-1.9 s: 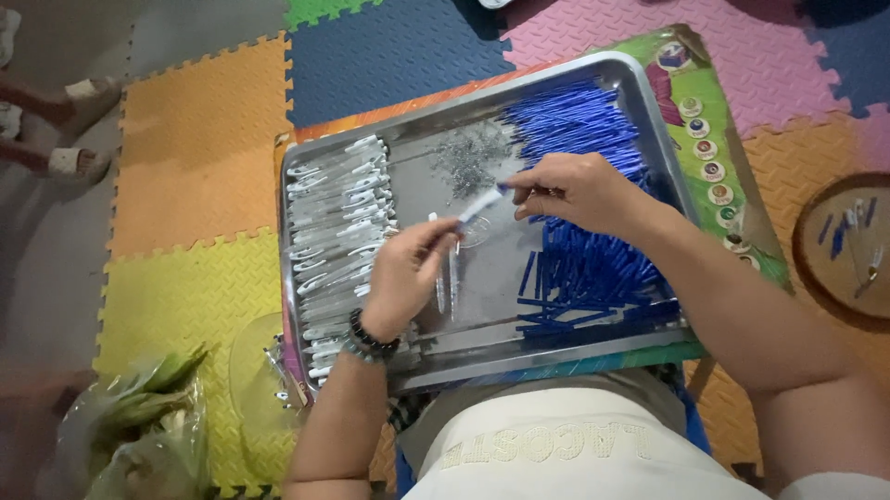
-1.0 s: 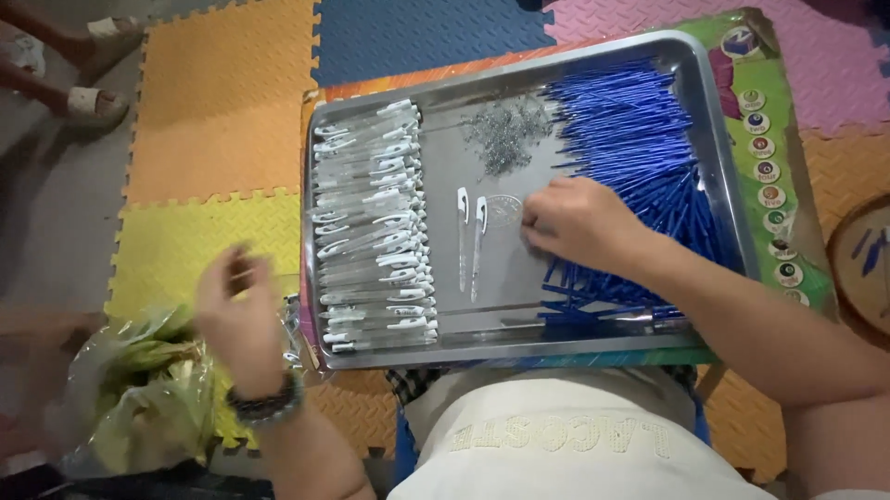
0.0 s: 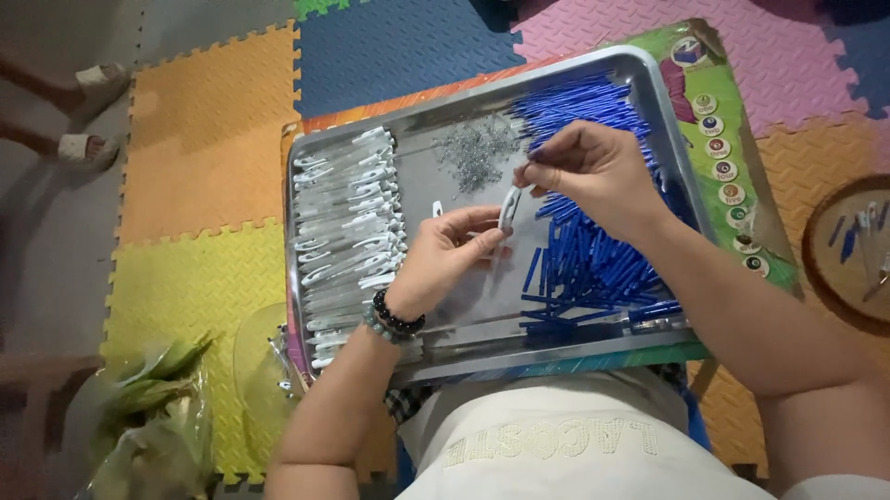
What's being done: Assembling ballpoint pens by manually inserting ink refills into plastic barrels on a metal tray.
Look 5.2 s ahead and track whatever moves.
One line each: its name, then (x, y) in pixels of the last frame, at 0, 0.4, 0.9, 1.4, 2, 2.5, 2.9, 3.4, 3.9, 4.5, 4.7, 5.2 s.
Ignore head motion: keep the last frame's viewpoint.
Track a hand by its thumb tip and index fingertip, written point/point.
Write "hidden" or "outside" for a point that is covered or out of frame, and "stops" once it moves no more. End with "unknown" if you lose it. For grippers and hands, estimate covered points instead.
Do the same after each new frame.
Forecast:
clear pen barrel with white clip: (502, 229) (500, 240) (487, 232) (484, 234) (484, 235) (483, 237) (467, 219) (463, 221) (490, 244) (467, 255) (456, 244) (487, 237)
thin blue ink refill: hidden hidden hidden (540, 159) (524, 176) (502, 192) (469, 232) (471, 233) (491, 257) (580, 113) (545, 151) (539, 151)
left hand: (506, 231)/(510, 210) (503, 237)/(507, 216) (493, 231)/(496, 208) (491, 232)/(494, 209) (486, 231)/(491, 210) (489, 233)/(496, 212) (463, 219)/(457, 188) (466, 226)/(441, 170) (495, 248)/(473, 175) (472, 229)/(487, 223) (465, 224)/(478, 221) (489, 237)/(488, 209)
right hand: (525, 174)/(535, 160) (520, 192)/(529, 178) (580, 169)/(577, 158) (556, 147)/(549, 143) (551, 155)/(541, 148) (522, 203)/(494, 170) (524, 274)/(531, 268) (522, 226)/(524, 216) (514, 194)/(503, 191) (602, 87)/(600, 94) (580, 105)/(581, 99) (592, 98)/(594, 97)

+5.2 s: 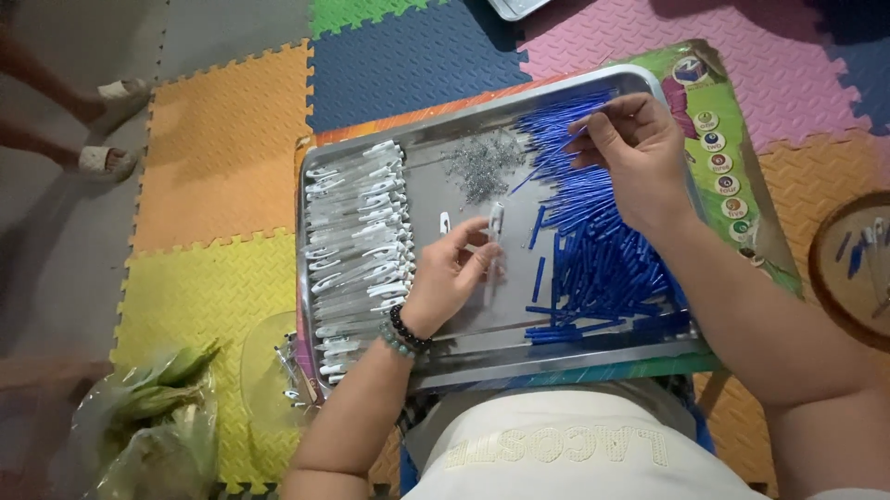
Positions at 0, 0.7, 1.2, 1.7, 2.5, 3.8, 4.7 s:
clear pen barrel with white clip: (494, 247) (494, 252) (475, 237) (485, 242) (486, 235) (485, 227) (187, 317)
thin blue ink refill: (544, 165) (533, 191) (477, 252) hidden hidden hidden hidden
blue plastic pen plunger: (537, 226) (537, 226) (532, 233) (514, 198) (519, 213) (520, 210) (180, 279)
left hand: (496, 248)/(494, 221) (500, 251)/(502, 222) (472, 226)/(472, 204) (492, 241)/(488, 211) (486, 239)/(493, 229) (477, 237)/(484, 228) (197, 338)/(183, 327)
right hand: (595, 115)/(597, 114) (551, 170)/(547, 163) (543, 229)/(541, 218) (528, 205)/(523, 195) (526, 214)/(524, 209) (528, 202)/(535, 208) (586, 191)/(587, 188)

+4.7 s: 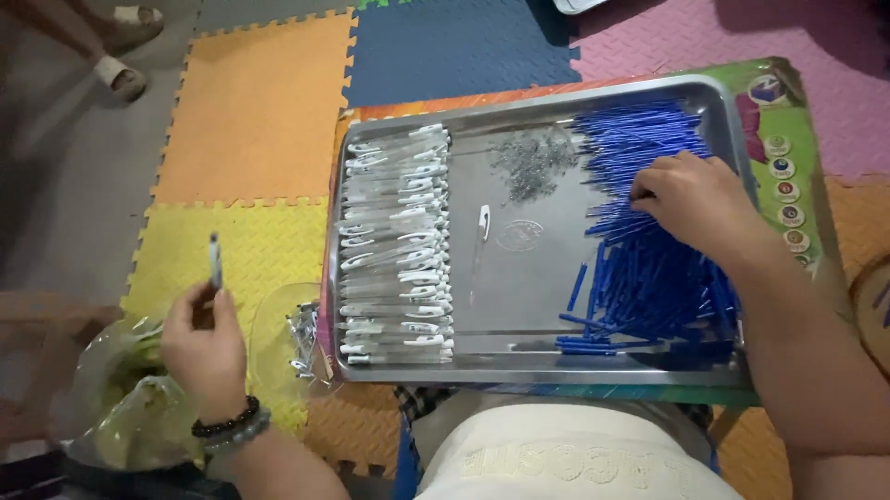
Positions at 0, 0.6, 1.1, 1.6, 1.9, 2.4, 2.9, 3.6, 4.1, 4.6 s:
clear pen barrel with white clip: (480, 247) (480, 247) (551, 232) (555, 235) (566, 240) (543, 230) (528, 226) (518, 250) (537, 273) (565, 257)
thin blue ink refill: hidden hidden (588, 181) (571, 204) (566, 217) (507, 248) (502, 250) (537, 242) (564, 208) (577, 188)
left hand: (225, 300)/(212, 287) (459, 249)/(457, 230) (513, 243)/(521, 222) (517, 245)/(527, 222) (521, 255)/(537, 232) (508, 238)/(518, 216) (500, 223)/(505, 205) (506, 241)/(512, 237) (523, 255)/(532, 223) (531, 258)/(541, 231)
right hand: (637, 202)/(638, 199) (626, 177)/(621, 168) (603, 177)/(599, 172) (591, 192)/(583, 184) (576, 209)/(566, 200) (576, 245)/(581, 237) (561, 289)/(582, 290) (577, 241)/(588, 237) (582, 199)/(577, 177) (569, 217)/(575, 203)

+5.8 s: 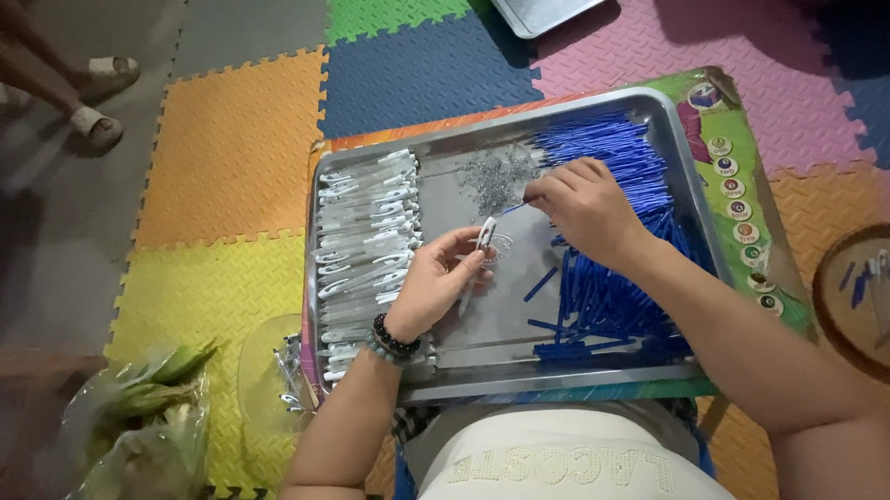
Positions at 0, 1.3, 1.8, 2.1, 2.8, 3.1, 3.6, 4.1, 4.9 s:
clear pen barrel with white clip: (476, 261) (473, 254) (495, 262) (493, 258) (491, 255) (490, 253) (489, 251) stops
thin blue ink refill: (516, 207) (478, 270) hidden hidden hidden hidden hidden hidden hidden
blue plastic pen plunger: (540, 283) (535, 290) (543, 213) (533, 199) (528, 230) (541, 230) (527, 237) (541, 218) (541, 224)
left hand: (484, 253)/(488, 230) (477, 257)/(467, 201) (498, 274)/(505, 240) (497, 266)/(503, 234) (492, 260)/(504, 240) (490, 258)/(502, 239) (483, 259)/(498, 242) (474, 255)/(480, 241) (473, 257)/(486, 245)
right hand: (530, 196)/(529, 196) (534, 287)/(537, 284) (542, 217)/(538, 184) (543, 211)/(531, 197) (529, 232)/(517, 224) (528, 245)/(518, 212) (531, 238)/(540, 234) (547, 211)/(553, 209) (541, 229)/(544, 224)

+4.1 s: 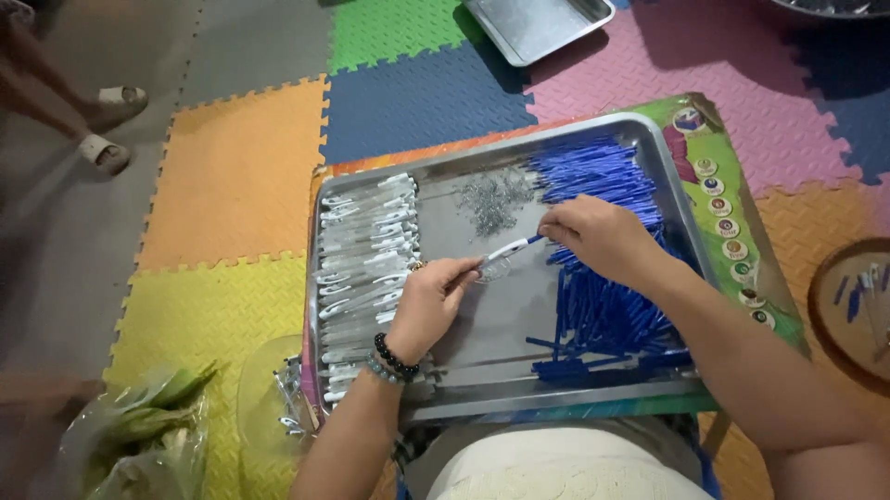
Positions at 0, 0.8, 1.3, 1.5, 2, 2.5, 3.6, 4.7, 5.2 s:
clear pen barrel with white clip: (484, 261) (487, 264) (486, 265) (486, 266) (467, 249) (213, 361) hidden hidden hidden
blue plastic pen plunger: (535, 237) (535, 244) (532, 248) (534, 249) (509, 227) (220, 327) hidden hidden hidden
left hand: (473, 273)/(479, 260) (472, 275)/(484, 264) (471, 276)/(484, 262) (469, 276)/(483, 263) (448, 269)/(460, 251) (214, 390)/(207, 374) (343, 317)/(346, 306) (478, 259)/(478, 233) (483, 265)/(493, 250)
right hand: (543, 230)/(549, 228) (538, 247)/(540, 243) (533, 248)/(545, 250) (533, 247)/(548, 257) (542, 229)/(536, 216) (532, 240)/(528, 235) (498, 234)/(501, 220) (531, 205)/(528, 199) (527, 250)/(538, 244)

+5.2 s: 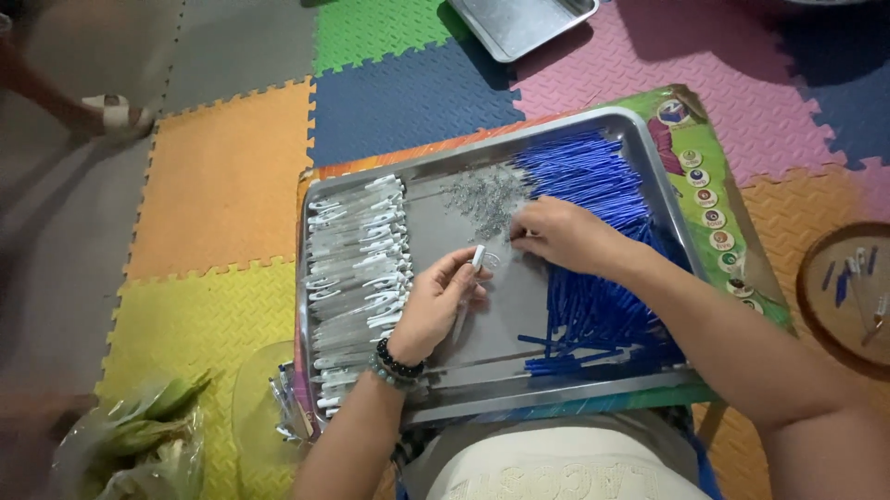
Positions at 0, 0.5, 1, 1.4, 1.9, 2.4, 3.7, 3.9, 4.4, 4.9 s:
clear pen barrel with white clip: (467, 292) (472, 295) (480, 281) (466, 291) (482, 297) (489, 304) (483, 303) (470, 284) (474, 286) (489, 299)
thin blue ink refill: hidden hidden hidden hidden (540, 195) (522, 214) (483, 301) (470, 281) (474, 289) (489, 302)
left hand: (472, 267)/(482, 251) (478, 270)/(490, 252) (481, 272)/(496, 254) (467, 264)/(482, 247) (478, 270)/(493, 247) (490, 280)/(506, 259) (478, 266)/(492, 246) (456, 254)/(462, 225) (465, 261)/(472, 234) (491, 277)/(503, 256)
right hand: (515, 250)/(526, 243) (510, 238)/(506, 231) (500, 252)/(502, 245) (568, 168)/(566, 155) (551, 173)/(555, 146) (534, 194)/(535, 161) (499, 241)/(485, 232) (512, 260)/(506, 247) (515, 229)/(508, 192) (514, 228)/(514, 205)

